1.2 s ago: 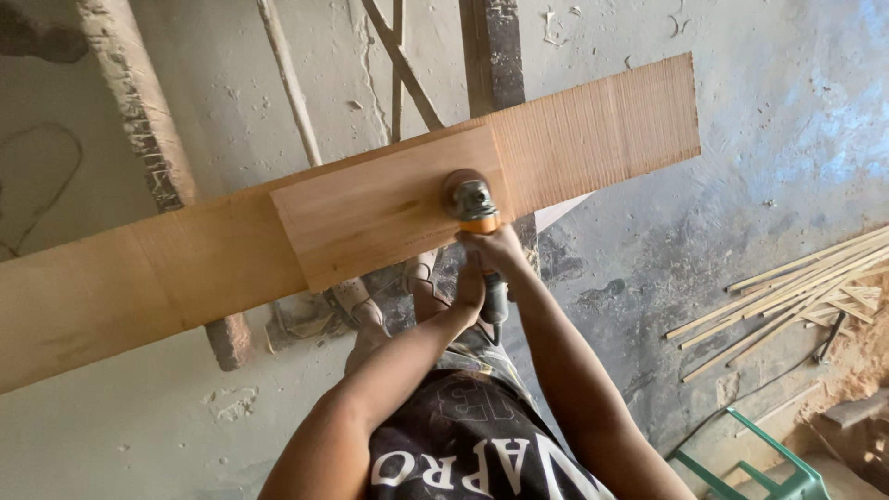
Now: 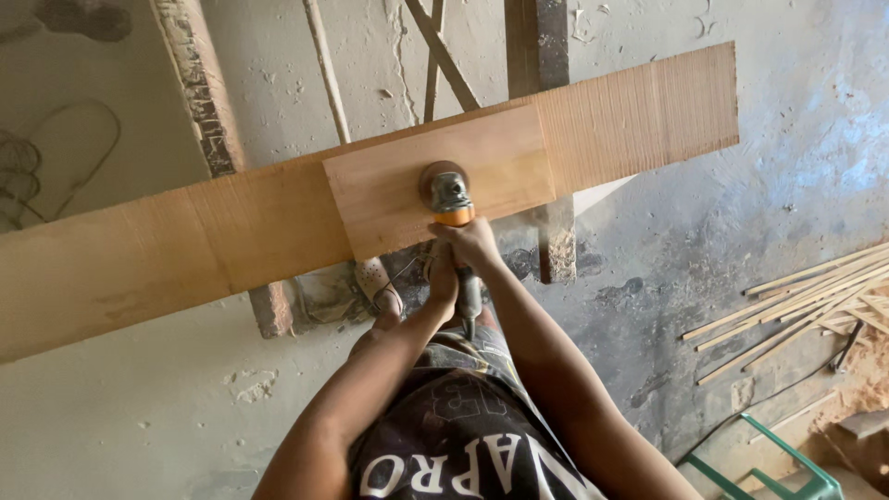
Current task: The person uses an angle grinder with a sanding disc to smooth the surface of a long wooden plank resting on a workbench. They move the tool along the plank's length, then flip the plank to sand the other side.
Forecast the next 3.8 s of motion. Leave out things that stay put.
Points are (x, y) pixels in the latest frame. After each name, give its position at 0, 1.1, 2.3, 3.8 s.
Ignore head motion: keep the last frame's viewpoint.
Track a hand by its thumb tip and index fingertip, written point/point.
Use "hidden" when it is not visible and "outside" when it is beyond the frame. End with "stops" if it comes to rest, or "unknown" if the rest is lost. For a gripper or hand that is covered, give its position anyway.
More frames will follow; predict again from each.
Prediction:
orange and grey angle grinder: (456, 224) (485, 217) (445, 178) (446, 200)
left hand: (443, 244)/(463, 249) (470, 237)/(489, 235) (427, 191)/(466, 218) (438, 226)/(460, 231)
right hand: (434, 230)/(444, 231) (468, 227)/(478, 225) (422, 182)/(433, 187) (421, 210)/(434, 208)

